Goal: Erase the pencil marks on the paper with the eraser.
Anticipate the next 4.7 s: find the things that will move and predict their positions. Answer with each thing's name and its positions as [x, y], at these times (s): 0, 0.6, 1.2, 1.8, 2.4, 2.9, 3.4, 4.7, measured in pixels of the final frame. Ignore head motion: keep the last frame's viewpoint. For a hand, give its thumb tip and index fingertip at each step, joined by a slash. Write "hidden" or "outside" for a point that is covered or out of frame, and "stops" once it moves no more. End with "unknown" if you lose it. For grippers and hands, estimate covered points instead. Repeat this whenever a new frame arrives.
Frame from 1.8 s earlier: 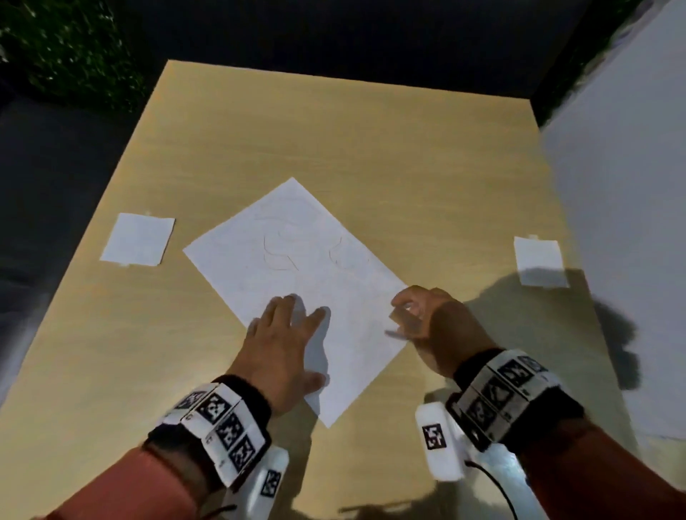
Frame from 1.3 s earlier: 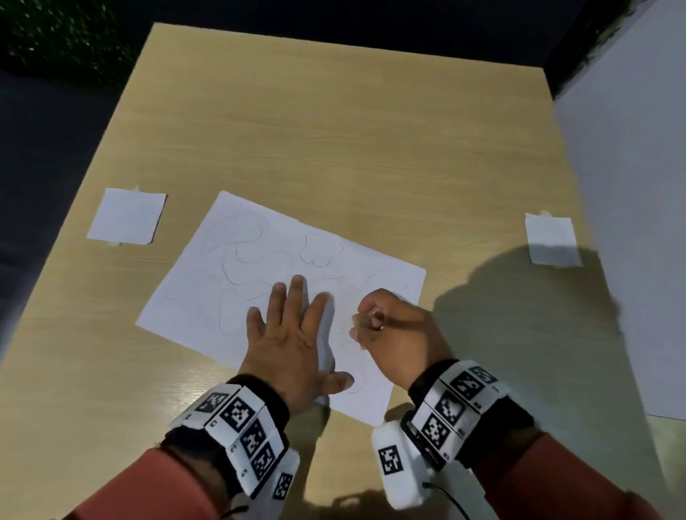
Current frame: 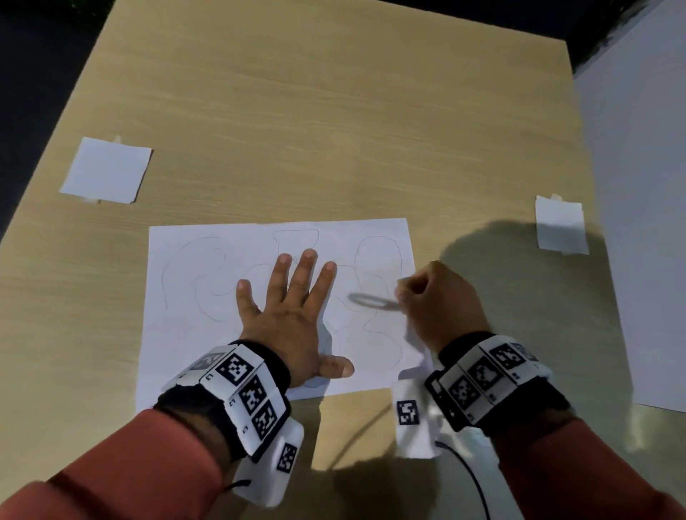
white paper sheet with pencil drawings: [279, 309] [279, 309] [279, 309] [279, 309] [279, 309] [273, 313] [274, 327] [272, 333]
small eraser: [402, 285] [386, 289] [368, 293] [405, 271] [384, 263] [406, 272] [388, 300] [373, 267]
left hand: [356, 369]/[327, 263] [356, 371]/[327, 263] [354, 373]/[327, 265] [355, 370]/[327, 264] [356, 368]/[326, 262] [367, 330]/[331, 262] [370, 350]/[339, 256] [370, 351]/[332, 256]
right hand: [401, 278]/[408, 288] [384, 289]/[382, 294] [371, 292]/[371, 295] [407, 268]/[413, 270] [384, 263]/[388, 265] [408, 272]/[412, 276] [385, 295]/[396, 302] [372, 259]/[383, 275]

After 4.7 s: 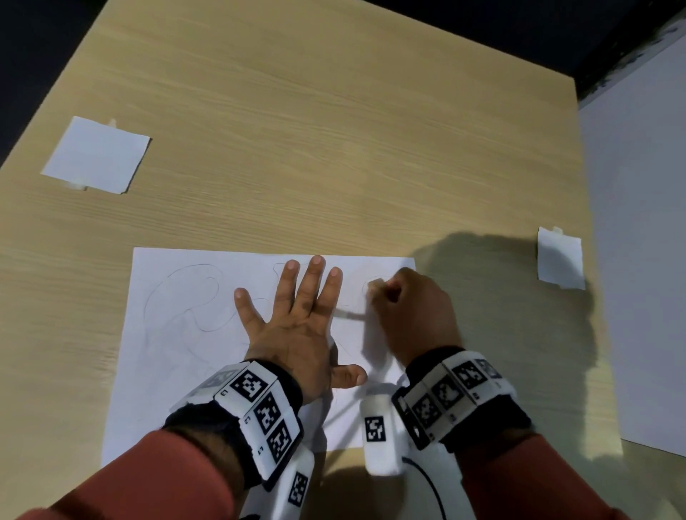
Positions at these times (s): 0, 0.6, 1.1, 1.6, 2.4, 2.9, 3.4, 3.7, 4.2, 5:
small eraser: [375, 285] [361, 285] [366, 278] [382, 276] [383, 280] [398, 274] [401, 270] [406, 280] [416, 295] [408, 322]
right hand: [376, 278]/[384, 295] [361, 281]/[373, 298] [366, 273]/[377, 288] [382, 270]/[391, 288] [382, 274]/[390, 293] [403, 267]/[408, 289] [402, 261]/[407, 285] [408, 275]/[414, 295] [416, 288]/[423, 303] [411, 321]/[426, 337]

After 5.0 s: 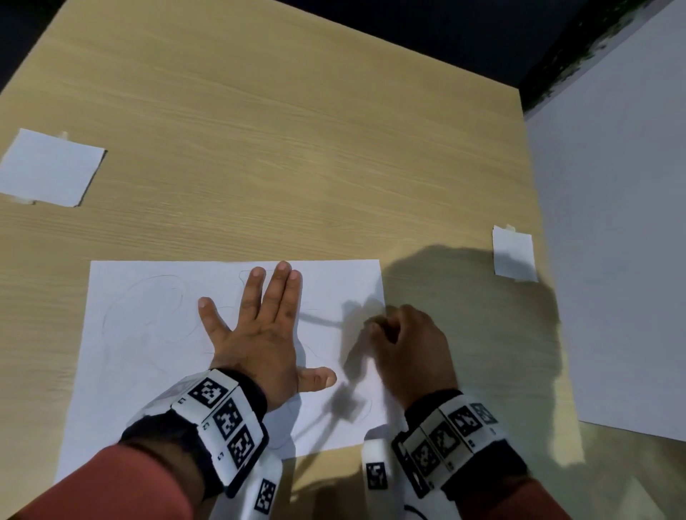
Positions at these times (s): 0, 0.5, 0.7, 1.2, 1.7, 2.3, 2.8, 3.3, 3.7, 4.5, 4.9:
white paper sheet with pencil drawings: [230, 355] [230, 355] [230, 355] [243, 355] [255, 359] stops
small eraser: [374, 322] [380, 319] [331, 322] [341, 316] [326, 301] [336, 291] [296, 305] [273, 325] [289, 326] [344, 333] [345, 332]
left hand: [339, 376]/[291, 274] [338, 375]/[290, 273] [333, 371]/[291, 271] [306, 375]/[267, 272] [302, 385]/[248, 278] [302, 383]/[246, 277] [302, 383]/[247, 277] [294, 381]/[246, 278] [284, 374]/[247, 278] [304, 383]/[248, 278] [303, 384]/[247, 279]
right hand: [377, 321]/[391, 334] [376, 315]/[387, 330] [329, 318]/[342, 331] [336, 316]/[349, 325] [325, 299]/[334, 315] [337, 284]/[344, 301] [295, 304]/[307, 318] [272, 323]/[285, 334] [291, 325]/[305, 341] [343, 325]/[356, 338] [344, 328]/[358, 344]

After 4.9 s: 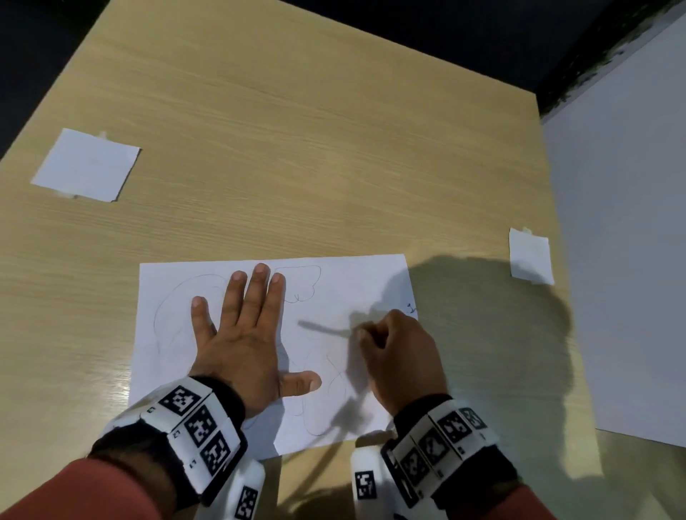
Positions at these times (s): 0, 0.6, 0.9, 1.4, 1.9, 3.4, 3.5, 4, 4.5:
small eraser: [364, 327] [296, 316] [368, 300] [377, 327] [346, 338] [365, 323] [372, 318] [352, 301] [337, 296]
left hand: [323, 376]/[271, 273] [306, 363]/[270, 272] [326, 373]/[271, 272] [331, 384]/[273, 274] stops
right hand: [363, 323]/[377, 339] [295, 321]/[304, 330] [370, 294]/[377, 310] [376, 326]/[386, 340] [346, 336]/[358, 352] [360, 320]/[375, 335] [373, 311]/[384, 326] [354, 290]/[363, 309] [334, 290]/[346, 309]

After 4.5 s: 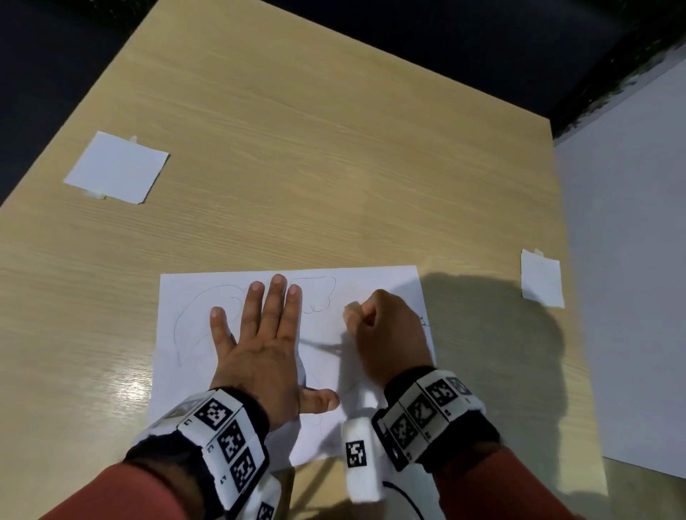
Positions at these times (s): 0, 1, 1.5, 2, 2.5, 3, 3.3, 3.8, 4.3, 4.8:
white paper sheet with pencil drawings: [294, 360] [294, 360] [312, 379] [330, 374] stops
small eraser: [352, 308] [327, 329] [381, 320] [367, 316] [390, 283] [380, 279] [386, 280] [394, 280] [365, 298] [359, 300]
left hand: [343, 394]/[288, 285] [343, 392]/[289, 283] [342, 355]/[278, 298] [361, 399]/[308, 274] [357, 395]/[312, 275] [352, 392]/[312, 274] [350, 392]/[309, 275] [346, 395]/[310, 275] [344, 398]/[313, 282] [344, 400]/[305, 302]
right hand: [350, 302]/[360, 321] [329, 331]/[344, 345] [382, 323]/[382, 325] [365, 316]/[370, 330] [393, 276]/[398, 292] [379, 275]/[386, 294] [391, 274]/[399, 297] [398, 272]/[404, 295] [366, 293]/[377, 314] [369, 291]/[379, 312]

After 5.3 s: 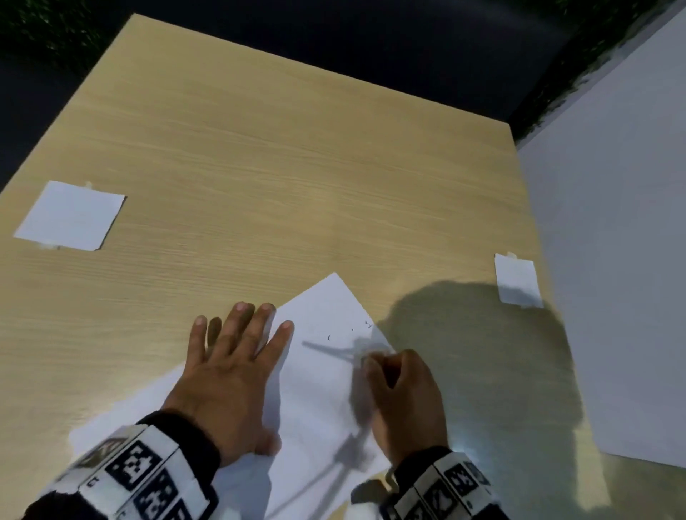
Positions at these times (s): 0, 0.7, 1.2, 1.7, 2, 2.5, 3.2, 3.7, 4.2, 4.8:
white paper sheet with pencil drawings: [257, 418] [220, 423] [225, 412] [214, 369] [216, 375] stops
small eraser: [372, 358] [345, 406] [367, 378] [332, 422] [365, 378] [347, 388] [378, 362] [326, 398] [355, 359] [392, 347]
left hand: [284, 444]/[289, 311] [340, 454]/[291, 323] [324, 448]/[284, 315] [341, 457]/[306, 351] [347, 453]/[309, 335] [349, 459]/[315, 338] [350, 460]/[314, 340] [350, 457]/[314, 339] [352, 456]/[312, 340] [344, 467]/[307, 352]
right hand: [368, 360]/[379, 372] [352, 409]/[350, 414] [363, 370]/[378, 376] [336, 430]/[345, 433] [357, 384]/[366, 388] [347, 387]/[364, 393] [371, 366]/[382, 375] [323, 400]/[337, 412] [354, 356]/[370, 366] [387, 347]/[403, 357]

